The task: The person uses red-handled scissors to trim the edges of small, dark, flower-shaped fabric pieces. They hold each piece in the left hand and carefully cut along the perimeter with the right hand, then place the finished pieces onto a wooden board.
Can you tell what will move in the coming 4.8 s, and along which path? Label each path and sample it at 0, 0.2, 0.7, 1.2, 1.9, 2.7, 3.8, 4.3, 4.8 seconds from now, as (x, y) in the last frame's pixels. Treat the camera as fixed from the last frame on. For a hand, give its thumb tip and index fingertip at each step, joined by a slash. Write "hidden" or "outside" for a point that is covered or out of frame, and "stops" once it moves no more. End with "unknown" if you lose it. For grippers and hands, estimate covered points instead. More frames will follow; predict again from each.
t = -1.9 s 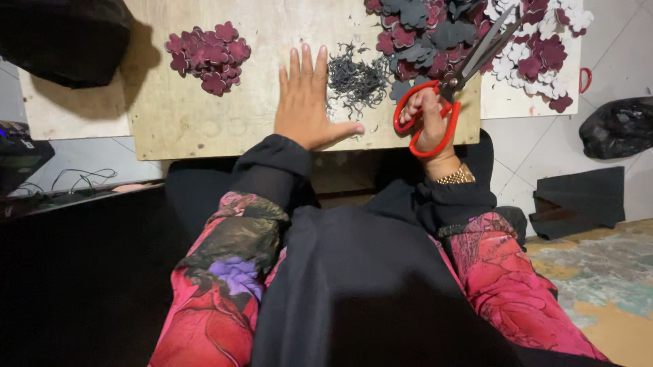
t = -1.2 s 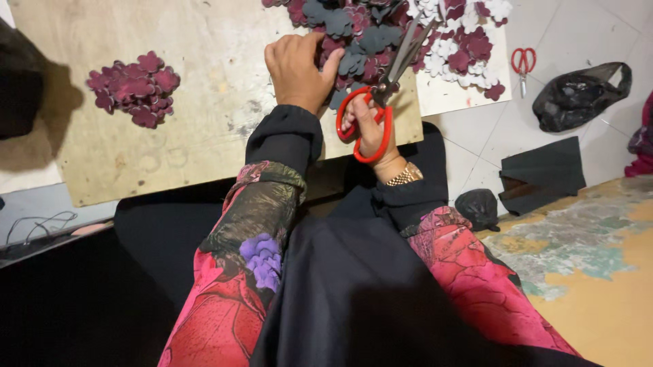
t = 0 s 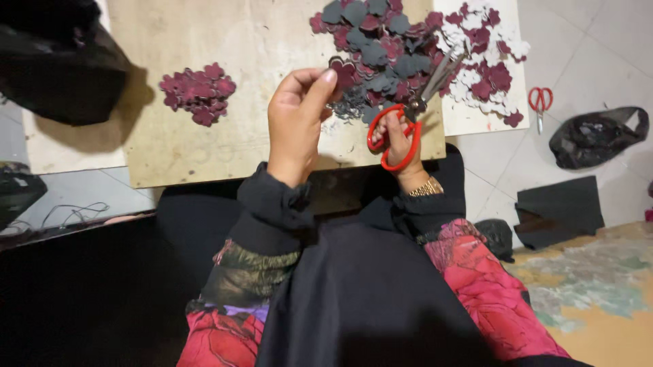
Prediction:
large red-handled scissors: (416, 106) (388, 112) (353, 153) (351, 152) (348, 149) (352, 166) (359, 164) (356, 160) (351, 158)
maroon fabric flower with dark backing: (342, 73) (331, 86) (340, 115) (336, 116) (332, 116) (339, 141) (347, 149) (346, 143) (336, 141)
left hand: (329, 77)/(328, 76) (318, 98)/(313, 96) (329, 124)/(317, 124) (328, 129)/(316, 129) (326, 130)/(314, 131) (334, 146)/(330, 143) (342, 151)/(339, 155) (341, 145)/(338, 149) (331, 142)/(328, 141)
right hand: (387, 98)/(379, 115) (373, 124)/(360, 131) (338, 208)/(325, 166) (348, 207)/(323, 153) (354, 196)/(324, 157) (351, 217)/(329, 173) (366, 210)/(339, 182) (363, 204)/(341, 188) (360, 201)/(341, 188)

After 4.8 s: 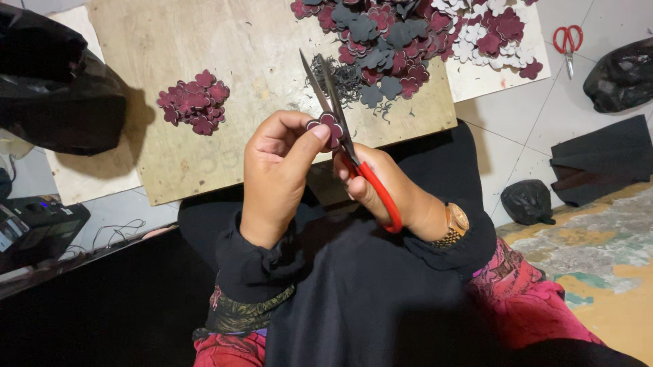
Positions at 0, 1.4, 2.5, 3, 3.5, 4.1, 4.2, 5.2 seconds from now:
large red-handled scissors: (346, 144) (333, 153) stops
maroon fabric flower with dark backing: (326, 129) (286, 128) (311, 116) (308, 118) (314, 128) (318, 138) stops
left hand: (321, 131)/(319, 130) (290, 130)/(288, 119) (304, 128)/(296, 125) (303, 129)/(294, 126) (310, 134)/(302, 130) (314, 140)/(310, 139) stops
right hand: (356, 187)/(343, 175) (341, 201)/(324, 172) (336, 198)/(322, 170) (339, 196)/(332, 179) (350, 200)/(322, 175) (349, 201)/(327, 180) (351, 200)/(327, 179) (348, 190)/(330, 177)

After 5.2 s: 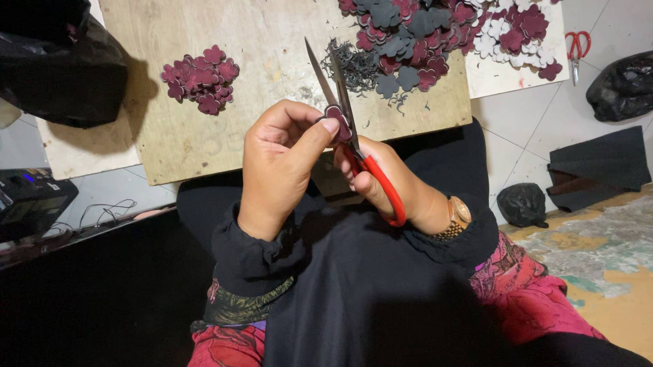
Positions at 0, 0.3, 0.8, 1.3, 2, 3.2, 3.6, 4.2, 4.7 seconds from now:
large red-handled scissors: (352, 142) (350, 141) (348, 142) (350, 138) (344, 143) (342, 146) (338, 146) (343, 147) (348, 148)
maroon fabric flower with dark backing: (334, 123) (328, 123) (318, 121) (299, 108) (313, 109) (306, 107) (306, 112) (315, 118) (326, 122)
left hand: (329, 124)/(324, 123) (323, 122)/(319, 121) (314, 118)/(307, 113) (301, 112)/(296, 98) (317, 118)/(307, 106) (309, 116)/(296, 100) (304, 116)/(295, 110) (314, 123)/(306, 121) (324, 125)/(318, 124)
right hand: (366, 182)/(342, 168) (361, 183)/(348, 172) (356, 181)/(351, 177) (352, 183)/(338, 164) (348, 190)/(331, 163) (354, 185)/(347, 175) (349, 185)/(347, 179) (358, 187)/(333, 171) (365, 192)/(332, 173)

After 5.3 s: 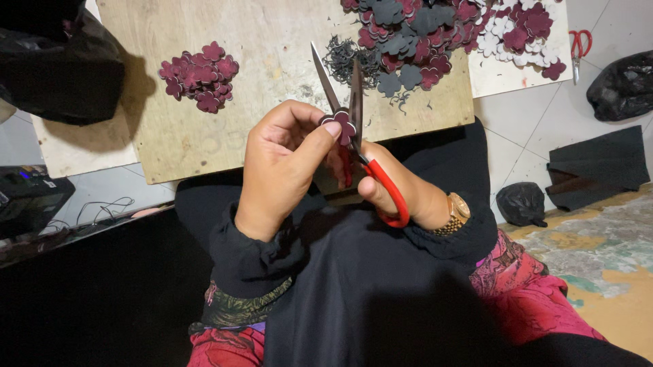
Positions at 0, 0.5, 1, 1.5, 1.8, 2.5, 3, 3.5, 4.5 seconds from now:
large red-handled scissors: (355, 146) (356, 142) (352, 140) (349, 141) (347, 140) (342, 142) stops
maroon fabric flower with dark backing: (338, 125) (342, 123) (333, 121) (324, 119) (316, 119) (301, 116) (290, 107) (295, 107) (304, 112)
left hand: (333, 125)/(329, 127) (337, 128)/(333, 133) (327, 125)/(323, 126) (316, 118)/(312, 117) (310, 118)/(306, 116) (298, 114)/(291, 108) (294, 112)/(286, 99) (294, 112)/(283, 99) (305, 114)/(292, 104)
right hand: (369, 191)/(335, 162) (364, 179)/(337, 161) (363, 178)/(342, 166) (356, 179)/(349, 172) (356, 179)/(350, 174) (345, 174)/(346, 174) (338, 174)/(345, 179) (348, 180)/(338, 173) (351, 182)/(346, 172)

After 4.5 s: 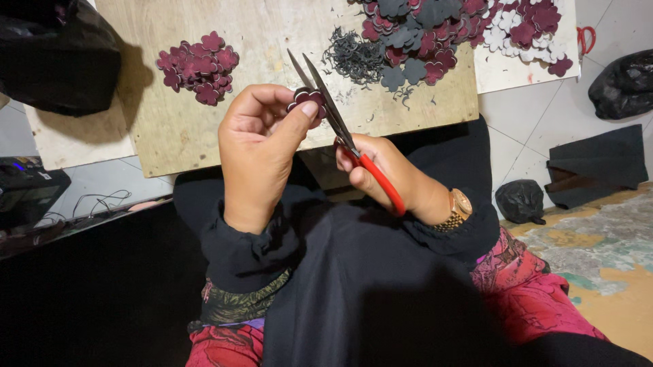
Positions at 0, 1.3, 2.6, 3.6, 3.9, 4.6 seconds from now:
maroon fabric flower with dark backing: (307, 105) (313, 113) (339, 125) (343, 120) (342, 120) (335, 115)
left hand: (308, 107)/(294, 97) (303, 112)/(297, 110) (336, 128)/(329, 130) (340, 124)/(336, 130) (340, 123)/(336, 130) (327, 118)/(325, 118)
right hand: (354, 177)/(348, 168) (359, 184)/(342, 171) (369, 183)/(336, 162) (365, 183)/(341, 165) (365, 179)/(342, 167) (364, 172)/(347, 166)

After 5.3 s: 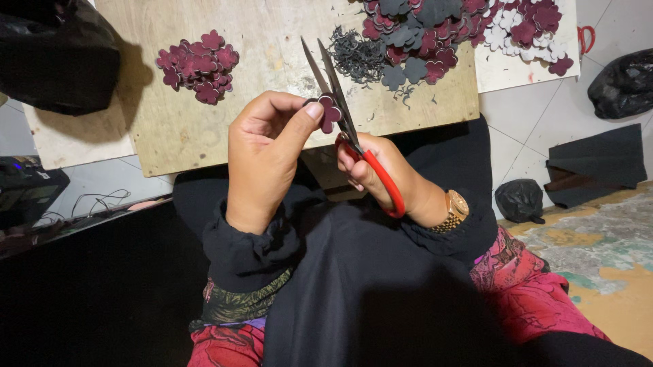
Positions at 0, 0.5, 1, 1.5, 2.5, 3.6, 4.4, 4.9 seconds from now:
maroon fabric flower with dark backing: (323, 113) (313, 105) (309, 104) (297, 97) (316, 95) (308, 109) (326, 118) (332, 129)
left hand: (314, 110)/(314, 111) (305, 96)/(299, 92) (301, 94)/(297, 90) (303, 102)/(285, 83) (311, 99)/(290, 67) (306, 115)/(278, 82) (323, 125)/(309, 105) (333, 127)/(328, 122)
right hand: (360, 169)/(349, 168) (356, 167)/(346, 168) (349, 162)/(347, 169) (344, 164)/(348, 170) (352, 174)/(327, 149) (358, 186)/(340, 166) (366, 189)/(327, 155) (362, 189)/(328, 152)

